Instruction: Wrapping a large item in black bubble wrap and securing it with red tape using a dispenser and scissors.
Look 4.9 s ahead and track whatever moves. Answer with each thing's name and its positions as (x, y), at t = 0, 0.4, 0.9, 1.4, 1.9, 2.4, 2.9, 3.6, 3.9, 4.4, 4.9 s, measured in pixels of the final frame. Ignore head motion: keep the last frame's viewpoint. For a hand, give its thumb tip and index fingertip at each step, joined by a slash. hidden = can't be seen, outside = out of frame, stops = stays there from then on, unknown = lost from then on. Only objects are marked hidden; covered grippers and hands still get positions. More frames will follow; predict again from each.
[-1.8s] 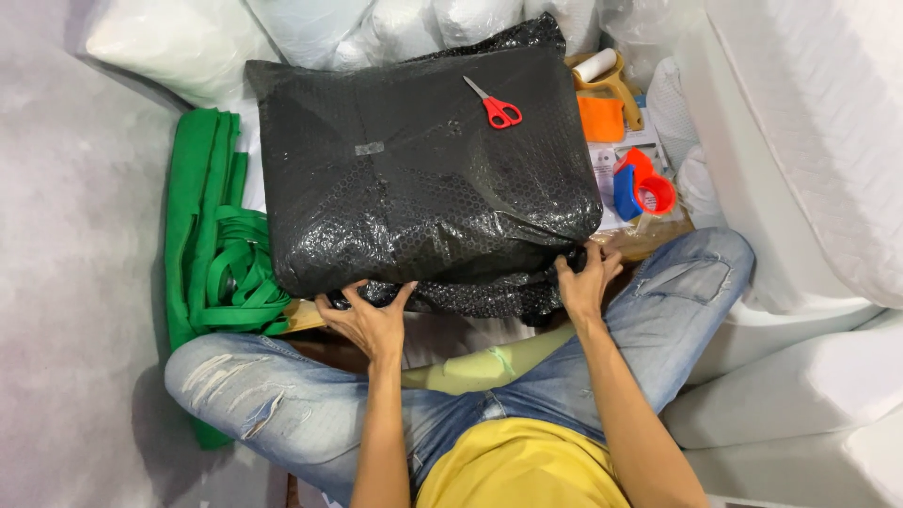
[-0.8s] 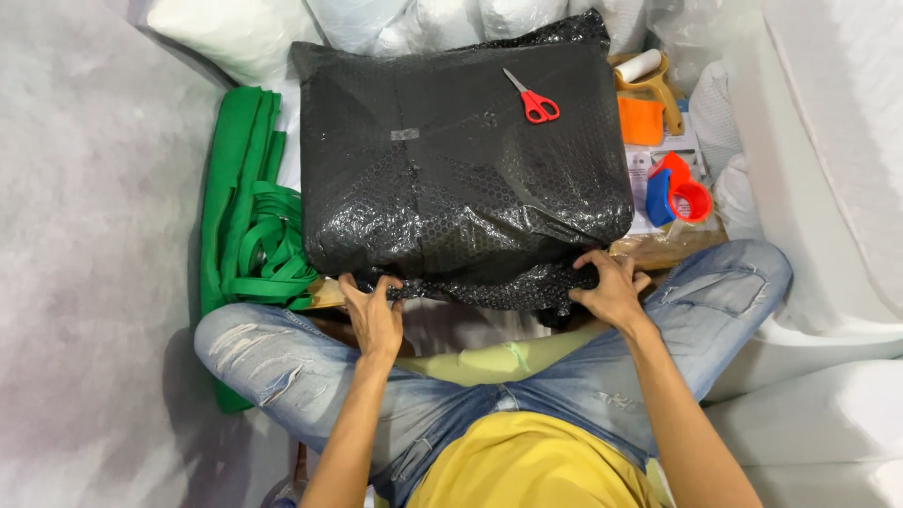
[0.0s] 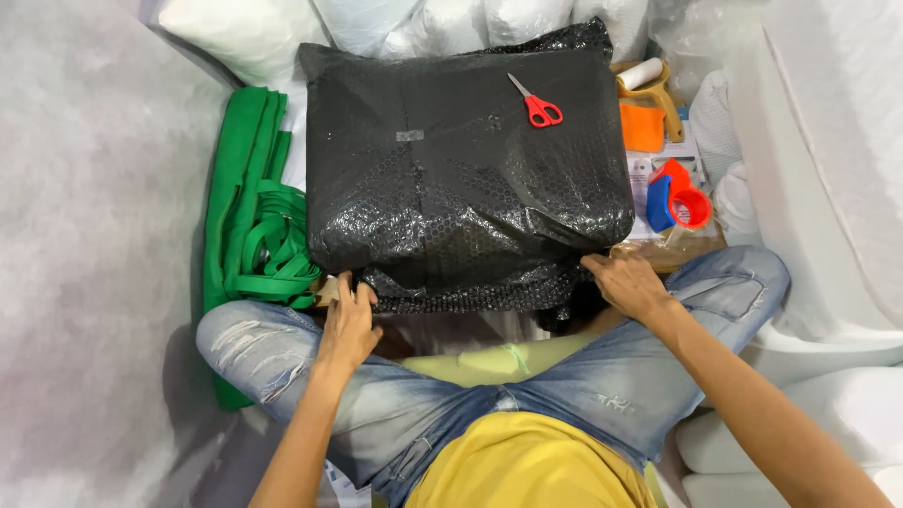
left hand: (378, 329)/(371, 303) (368, 315)/(361, 286) (364, 302)/(360, 290) (358, 294)/(354, 286) (374, 291)/(398, 272) (373, 292)/(394, 279) (376, 304)/(367, 295) (360, 279)/(350, 278) stops
right hand: (601, 273)/(585, 259) (605, 273)/(585, 245) (601, 273)/(591, 253) (597, 270)/(600, 252) (592, 288)/(558, 261) (587, 285)/(560, 262) (601, 276)/(583, 244) (587, 274)/(594, 251) (597, 275)/(598, 255) (595, 282)/(587, 252) (593, 286)/(596, 256)

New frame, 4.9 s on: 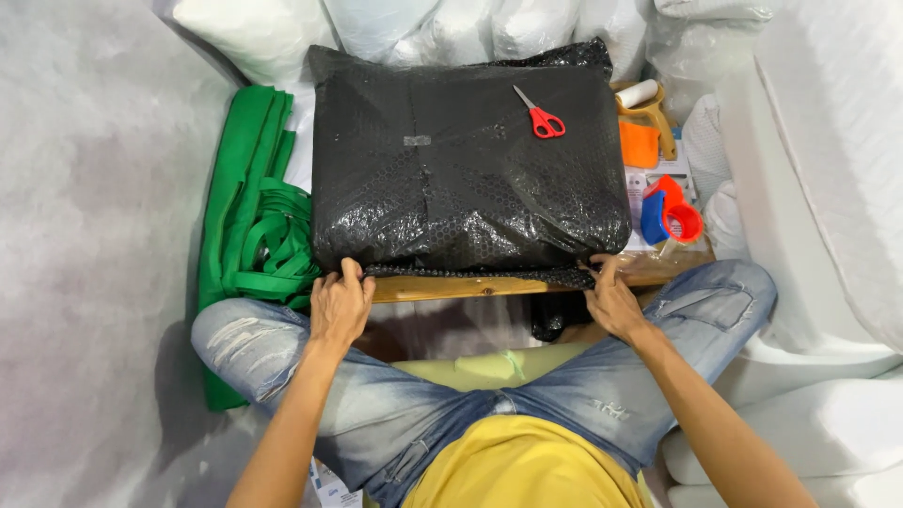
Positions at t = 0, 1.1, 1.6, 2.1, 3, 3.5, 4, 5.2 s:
left hand: (368, 278)/(356, 278) (359, 278)/(348, 276) (360, 266)/(347, 265) (365, 263)/(357, 260) (452, 267)/(456, 264) (449, 266)/(455, 266) (445, 266)/(453, 266) (451, 258)/(448, 253)
right hand: (593, 296)/(596, 267) (598, 252)/(602, 252) (608, 250)/(610, 243) (607, 249)/(607, 237) (603, 247)/(597, 243) (526, 279)/(542, 255) (514, 277)/(503, 256) (512, 251)/(504, 245)

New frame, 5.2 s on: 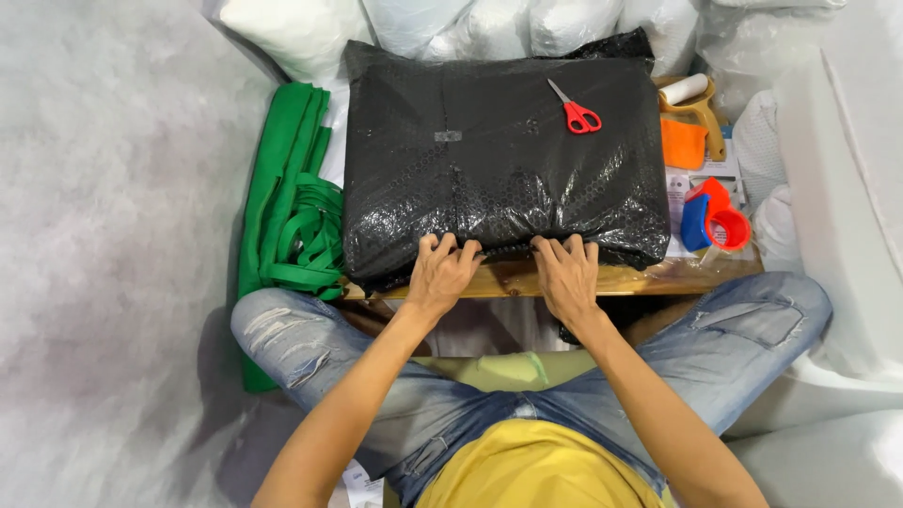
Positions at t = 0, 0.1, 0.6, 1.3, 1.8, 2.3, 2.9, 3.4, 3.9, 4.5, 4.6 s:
left hand: (478, 252)/(474, 247) (480, 253)/(471, 248) (470, 251)/(464, 248) (467, 250)/(482, 241) (469, 253)/(475, 247) (470, 256)/(469, 247) (475, 239)/(472, 240) (514, 252)/(490, 244) (524, 240)/(480, 243) (530, 236)/(486, 208) (531, 236)/(487, 208)
right hand: (539, 247)/(532, 241) (540, 247)/(534, 241) (535, 245)/(534, 242) (535, 247)/(536, 246) (536, 250)/(533, 249) (538, 245)/(536, 244) (538, 245)/(537, 239) (538, 246)/(537, 235) (538, 250)/(533, 236) (754, 232)/(763, 219) (792, 244)/(792, 230)

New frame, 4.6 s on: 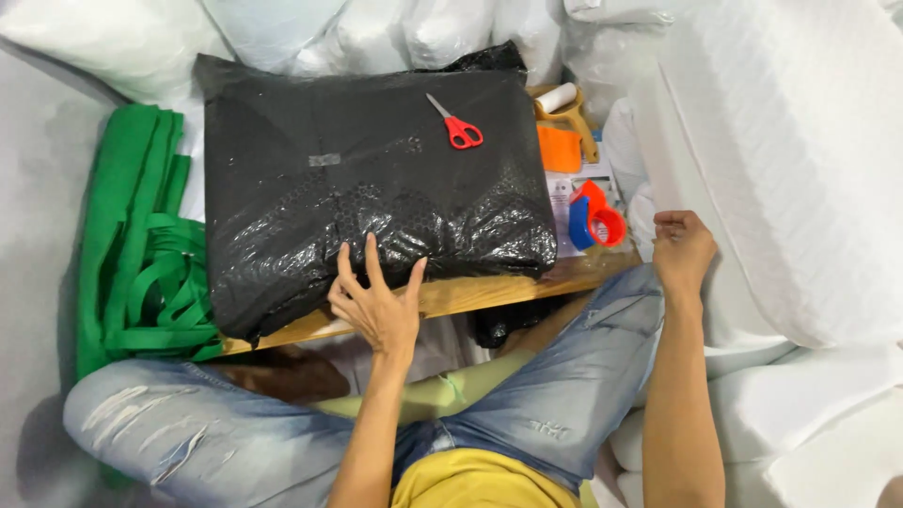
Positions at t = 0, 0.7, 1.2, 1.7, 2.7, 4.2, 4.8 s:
black bubble wrap around a large item: (375, 181) (377, 181) (381, 176) (379, 176) (380, 177) (349, 183) (349, 184)
strip of clear tape: hidden hidden hidden (594, 176) (587, 177) (390, 257) (385, 259)
left hand: (427, 258)/(375, 235) (420, 266)/(370, 241) (420, 264)/(369, 241) (419, 265)/(369, 240) (422, 259)/(371, 235) (411, 264)/(359, 238) (405, 262)/(359, 239)
right hand: (661, 232)/(659, 220) (620, 190)/(616, 173) (611, 181)/(611, 170) (608, 175)/(609, 172) (605, 190)/(607, 180) (386, 270)/(380, 254) (383, 270)/(366, 250)

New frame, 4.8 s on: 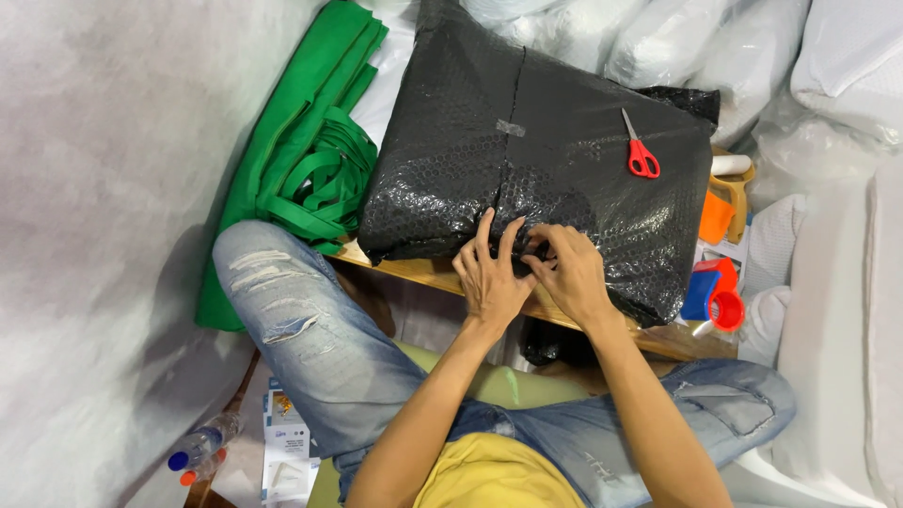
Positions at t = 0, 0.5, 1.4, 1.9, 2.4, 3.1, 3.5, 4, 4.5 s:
black bubble wrap around a large item: (540, 167) (539, 166) (539, 167) (538, 168) (548, 175) (577, 181) (586, 182) (574, 174) (575, 168)
left hand: (543, 259)/(522, 219) (541, 264)/(522, 218) (548, 263)/(520, 217) (553, 263)/(520, 219) (561, 270)/(527, 225) (643, 319)/(652, 302) (677, 304)/(674, 302) (654, 305)/(668, 310) (654, 303)/(672, 306)
right hand: (527, 257)/(529, 232) (526, 251)/(529, 232) (525, 240)/(537, 233) (531, 231)/(552, 224) (576, 288)/(586, 289) (665, 316)/(670, 313) (697, 315)/(704, 310) (753, 293)/(749, 286) (761, 292)/(759, 283)

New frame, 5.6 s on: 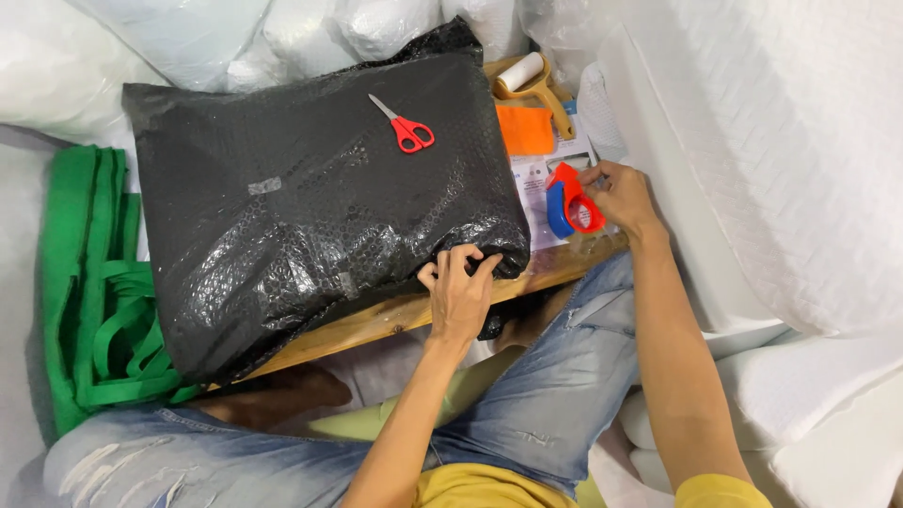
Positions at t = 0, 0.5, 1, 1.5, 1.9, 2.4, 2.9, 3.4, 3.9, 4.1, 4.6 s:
strip of clear tape: (578, 188) (577, 188) (508, 260) (505, 272) (535, 202) (501, 211) (517, 205) (535, 200) (538, 201) (535, 205) (521, 216)
left hand: (485, 265)/(498, 260) (482, 265)/(495, 257) (482, 258)/(477, 258) (483, 272)/(477, 264) (483, 275)/(480, 276) (484, 271)/(483, 261) (473, 272)/(458, 268) (476, 281)/(479, 285) (494, 303)/(504, 271) (497, 312)/(507, 281) (496, 302)/(503, 265)
right hand: (591, 189)/(583, 184) (581, 188)/(582, 184) (514, 263)/(511, 250) (506, 276)/(503, 265) (539, 278)/(543, 211) (510, 272)/(506, 229) (516, 267)/(522, 217) (511, 259)/(534, 208) (511, 272)/(543, 210) (514, 265)/(536, 212) (519, 256)/(530, 216)

